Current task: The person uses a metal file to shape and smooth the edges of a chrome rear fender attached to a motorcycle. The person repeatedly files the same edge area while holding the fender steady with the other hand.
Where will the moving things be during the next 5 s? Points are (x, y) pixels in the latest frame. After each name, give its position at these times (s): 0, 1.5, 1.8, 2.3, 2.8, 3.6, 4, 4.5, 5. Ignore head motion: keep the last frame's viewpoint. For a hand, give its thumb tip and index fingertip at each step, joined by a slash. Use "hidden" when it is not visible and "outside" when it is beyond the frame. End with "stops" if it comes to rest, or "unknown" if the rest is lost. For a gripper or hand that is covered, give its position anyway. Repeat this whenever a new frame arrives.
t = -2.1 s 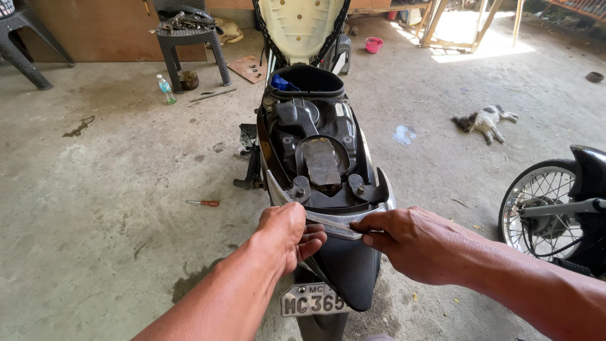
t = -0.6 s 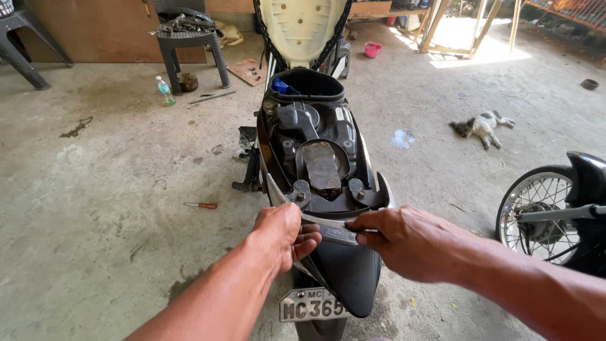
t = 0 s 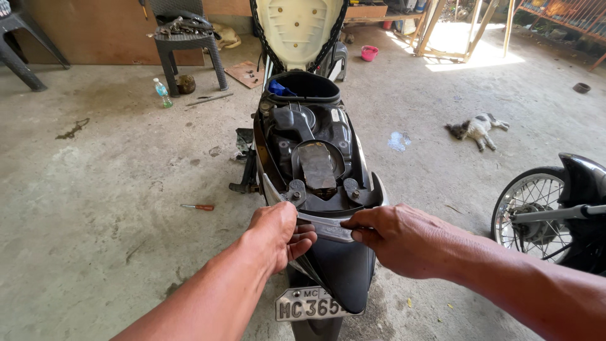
wooden-handled knife: (335, 228) (336, 235) (333, 234) (336, 233) (342, 241) (342, 242) (340, 240) (339, 243) (336, 238)
left hand: (289, 220)/(305, 224) (291, 221)/(307, 230) (290, 217)/(303, 223) (291, 216)/(305, 220) (296, 233)/(314, 237) (298, 229)/(311, 232) (295, 224)/(310, 234) (293, 226)/(309, 236) (290, 216)/(303, 225)
right hand: (348, 237)/(345, 234) (351, 244)/(347, 238) (348, 242)/(345, 236) (342, 238)/(345, 233) (354, 250)/(347, 241) (364, 254)/(358, 249) (353, 252)/(348, 243) (357, 255)/(353, 247) (351, 248)/(346, 239)

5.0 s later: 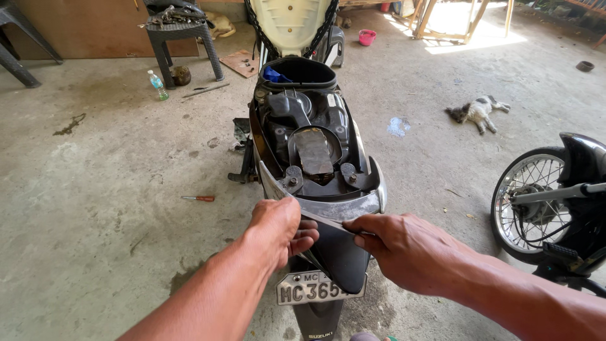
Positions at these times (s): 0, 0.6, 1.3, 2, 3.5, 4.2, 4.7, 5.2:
wooden-handled knife: (337, 225) (334, 215) (317, 227) (317, 218) (311, 214) (309, 209) stops
left hand: (290, 204)/(304, 213) (290, 191)/(300, 200) (315, 199)/(302, 216) (295, 200)/(303, 206) (291, 192)/(300, 199) (294, 188)/(302, 195) stops
right hand: (352, 234)/(347, 226) (347, 216)/(344, 217) (316, 236)/(317, 259) (314, 220)/(312, 242) (304, 215)/(306, 238) (299, 210)/(302, 232) (303, 238)/(312, 248) (302, 213)/(306, 234)

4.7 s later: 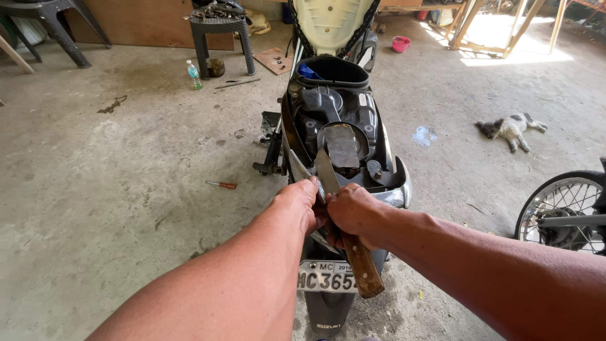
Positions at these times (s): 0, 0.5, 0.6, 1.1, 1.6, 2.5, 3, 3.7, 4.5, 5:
wooden-handled knife: (332, 193) (331, 192) (332, 193) (332, 188) (327, 185) (359, 151) (341, 161) (322, 149) (318, 154) (311, 149)
left hand: (313, 174)/(323, 183) (313, 173)/(324, 180) (314, 173)/(324, 179) (312, 174)/(322, 184) (311, 173)/(315, 187) (311, 164)/(303, 166) (312, 199)/(294, 187) (306, 198)/(295, 178) (300, 201)/(286, 179) (293, 185)/(288, 185)
right hand: (322, 221)/(330, 232) (324, 197)/(326, 217) (325, 199)/(325, 217) (327, 205)/(324, 218) (323, 188)/(328, 208) (375, 161)/(375, 155) (356, 160)/(361, 156) (333, 142)/(345, 136) (332, 145)/(340, 142) (323, 144)/(329, 139)

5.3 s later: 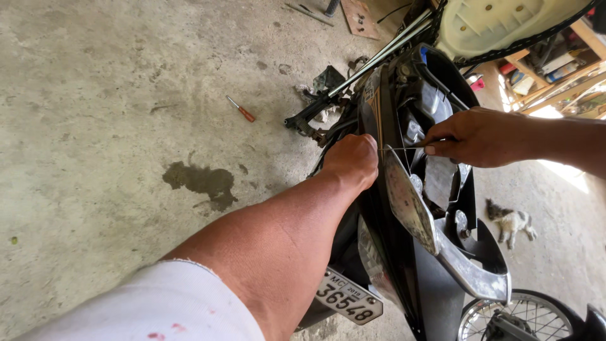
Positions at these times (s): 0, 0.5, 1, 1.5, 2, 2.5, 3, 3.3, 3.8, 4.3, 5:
wooden-handled knife: (413, 147) (413, 149) (410, 155) (414, 154) (408, 163) (405, 154) (405, 155) (404, 152) (410, 171) (412, 171) (414, 161)
left hand: (365, 163)/(364, 159) (363, 165)/(362, 167) (362, 163)/(364, 162) (362, 163)/(359, 164) (359, 165)/(360, 165) (356, 163)/(354, 163) (353, 161)/(353, 160) (353, 161)/(351, 160) (357, 178)/(356, 178) (357, 176)/(357, 176) (359, 166)/(357, 170)
right hand: (427, 152)/(429, 149) (434, 152)/(431, 150) (425, 160)/(426, 155) (425, 159)/(423, 156) (419, 164)/(417, 163) (416, 159)/(415, 157) (420, 159)/(417, 156) (421, 157)/(420, 158) (426, 172)/(421, 170) (426, 178)/(423, 175) (422, 168)/(420, 169)

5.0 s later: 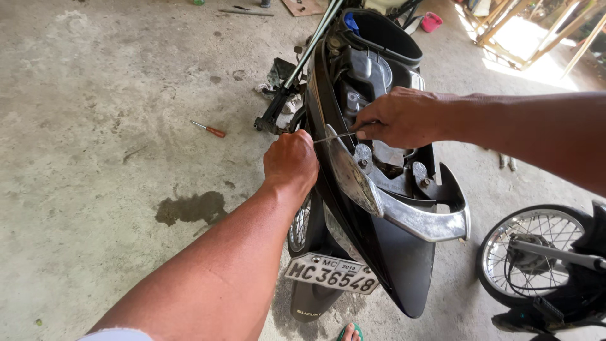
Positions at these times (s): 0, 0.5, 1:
wooden-handled knife: (348, 134) (361, 159) (364, 171)
left hand: (302, 155)/(303, 159) (315, 179)/(313, 188) (312, 186)/(314, 196)
right hand: (351, 139)/(355, 139) (373, 164)/(374, 164) (380, 177)/(375, 173)

